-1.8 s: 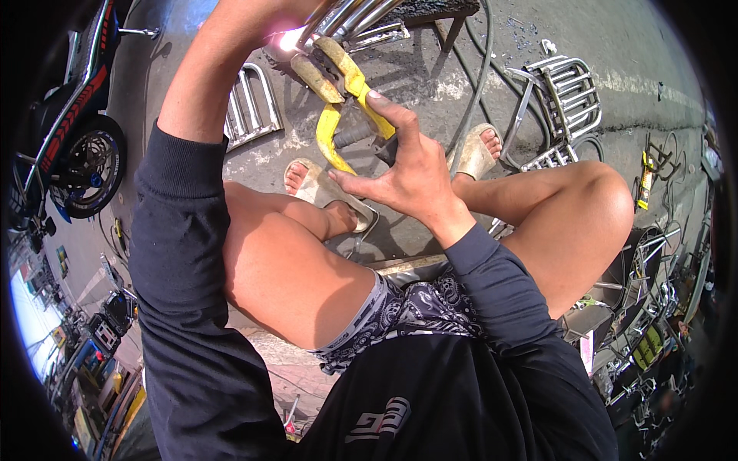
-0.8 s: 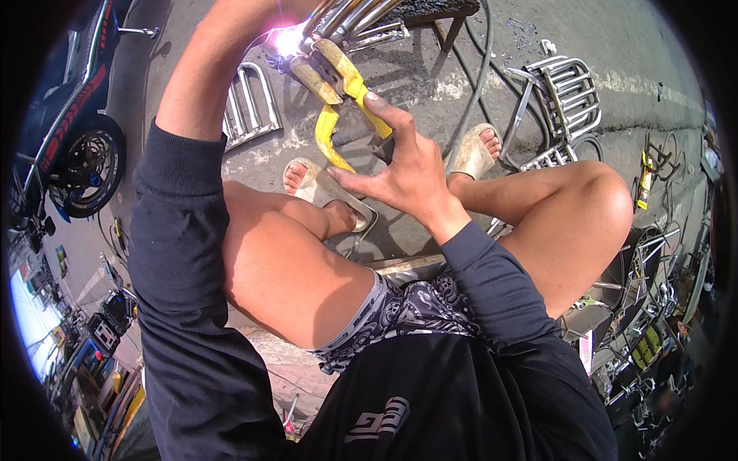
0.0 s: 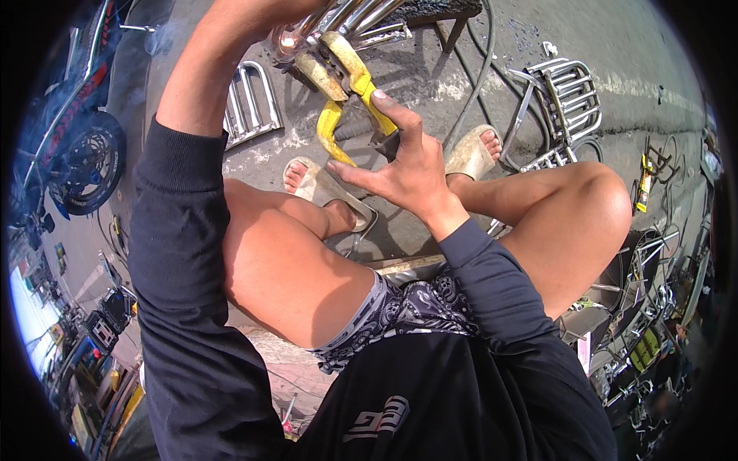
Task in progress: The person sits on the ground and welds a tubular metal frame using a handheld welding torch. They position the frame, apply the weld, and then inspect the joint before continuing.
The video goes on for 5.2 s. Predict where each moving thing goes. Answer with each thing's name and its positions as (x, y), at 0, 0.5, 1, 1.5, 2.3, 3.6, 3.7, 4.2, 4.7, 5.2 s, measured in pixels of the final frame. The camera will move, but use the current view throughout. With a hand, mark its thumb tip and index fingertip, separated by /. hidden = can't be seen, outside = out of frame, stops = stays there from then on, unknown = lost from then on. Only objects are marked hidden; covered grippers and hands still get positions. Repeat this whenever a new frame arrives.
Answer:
yellow electrode holder: (357, 101) (348, 104) (347, 103) (348, 104) (338, 99) (339, 99) (339, 99) (419, 84) (499, 49) outside
tubular steel rack frame: (346, 12) (342, 12) (341, 13) (339, 11) (338, 11) (343, 12) (344, 12) (330, 1) outside outside
right hand: (337, 170)/(379, 97) (333, 171)/(368, 96) (333, 169)/(366, 95) (333, 167)/(367, 95) (326, 164)/(356, 92) (327, 162)/(357, 92) (328, 161)/(357, 92) (373, 141)/(437, 74) (452, 74)/(503, 51) outside

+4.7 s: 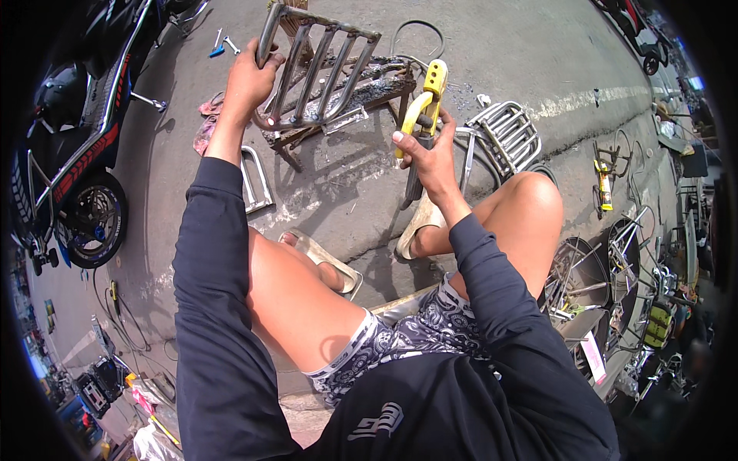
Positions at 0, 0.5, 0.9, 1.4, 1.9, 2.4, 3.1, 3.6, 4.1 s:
yellow electrode holder: (424, 112) (462, 19) (449, 25) (463, 29) (475, 24) (486, 36) (468, 90) (459, 91) (460, 83)
tubular steel rack frame: (316, 71) (302, 72) (303, 63) (324, 91) (327, 86) (334, 83) stops
left hand: (280, 57)/(269, 51) (255, 60)/(239, 54) (264, 34)/(256, 50) (278, 87)/(278, 98) (282, 86)/(273, 94) (288, 44)/(274, 46) (284, 19)/(276, 20) (283, 24)/(276, 27) (355, 14)/outside
right hand: (393, 137)/(431, 112) (427, 46)/(471, 25) (421, 39)/(460, 25) (434, 42)/(475, 35) (442, 32)/(481, 29) (458, 30)/(472, 40) (440, 106)/(455, 92) (431, 112)/(449, 93) (452, 113)/(442, 103)

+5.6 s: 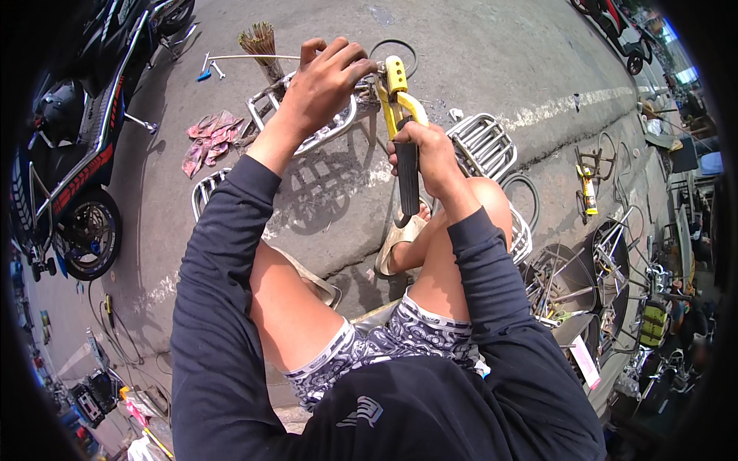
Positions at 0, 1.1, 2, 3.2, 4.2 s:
yellow electrode holder: (400, 106) (414, 111) (436, 110) (450, 98) (450, 96)
tubular steel rack frame: (302, 113) (302, 113) (302, 113) (304, 109) (294, 83)
thin welding rod: (291, 58) (359, 22) (409, 33) (426, 32) (428, 26)
left hand: (353, 76)/(372, 67) (320, 379)/(300, 374) (258, 358)/(267, 359) (267, 109)/(252, 114) (307, 66)/(276, 89)
right hand: (402, 133)/(395, 135) (399, 113)/(409, 99) (425, 109)/(426, 102) (436, 92)/(441, 97) (433, 90)/(439, 95)

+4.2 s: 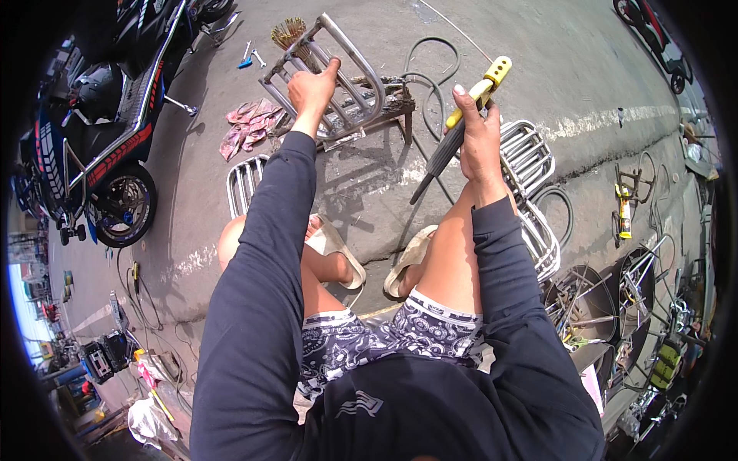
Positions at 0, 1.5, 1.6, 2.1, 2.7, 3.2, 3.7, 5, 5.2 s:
yellow electrode holder: (476, 99) (383, 45) (403, 45) (458, 114) (414, 118) (406, 125) (404, 123) (389, 171) (387, 171)
tubular steel rack frame: (325, 78) (313, 96) (314, 92) (305, 97) (306, 102) (299, 105) (301, 104) (308, 113) (309, 115)
thin welding rod: (453, 25) (380, 1) outside (401, 71) (375, 85) (367, 94) (368, 89) (344, 130) (344, 130)
left hand: (339, 62)/(310, 82) (308, 76)/(289, 74) (306, 74)/(286, 72) (301, 75)/(288, 73) (290, 75)/(283, 78) (283, 80)/(276, 88) (286, 79)/(277, 85) (298, 96)/(286, 102) (294, 100)/(283, 108)
right hand: (457, 91)/(468, 97) (350, 46)/(393, 45) (367, 43)/(411, 46) (427, 148)/(478, 91) (395, 150)/(428, 92) (390, 158)/(414, 102) (390, 155)/(412, 100) (374, 214)/(399, 154) (374, 212)/(398, 154)

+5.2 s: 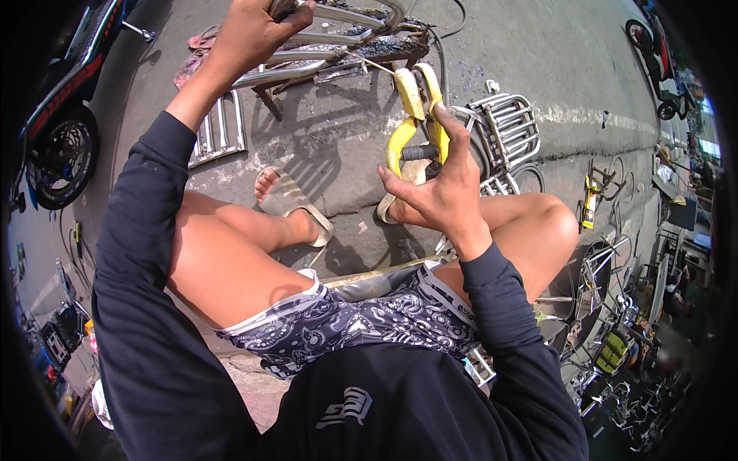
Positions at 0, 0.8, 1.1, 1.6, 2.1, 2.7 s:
yellow electrode holder: (419, 124) (427, 122) (431, 121) (434, 121) (459, 127) (450, 92)
thin welding rod: (371, 61) (382, 65) (385, 63) (384, 63) (389, 65) (403, 41)
left hand: (302, 12)/(282, 20) (300, 17)/(276, 28) (307, 15)/(283, 23) (309, 13)/(286, 22) (306, 1)/(276, 16) outside/(278, 10)
right hand: (388, 172)/(440, 108) (394, 168)/(447, 102) (395, 166)/(448, 101) (404, 166)/(452, 99) (434, 172)/(476, 106) (420, 122)/(466, 77)

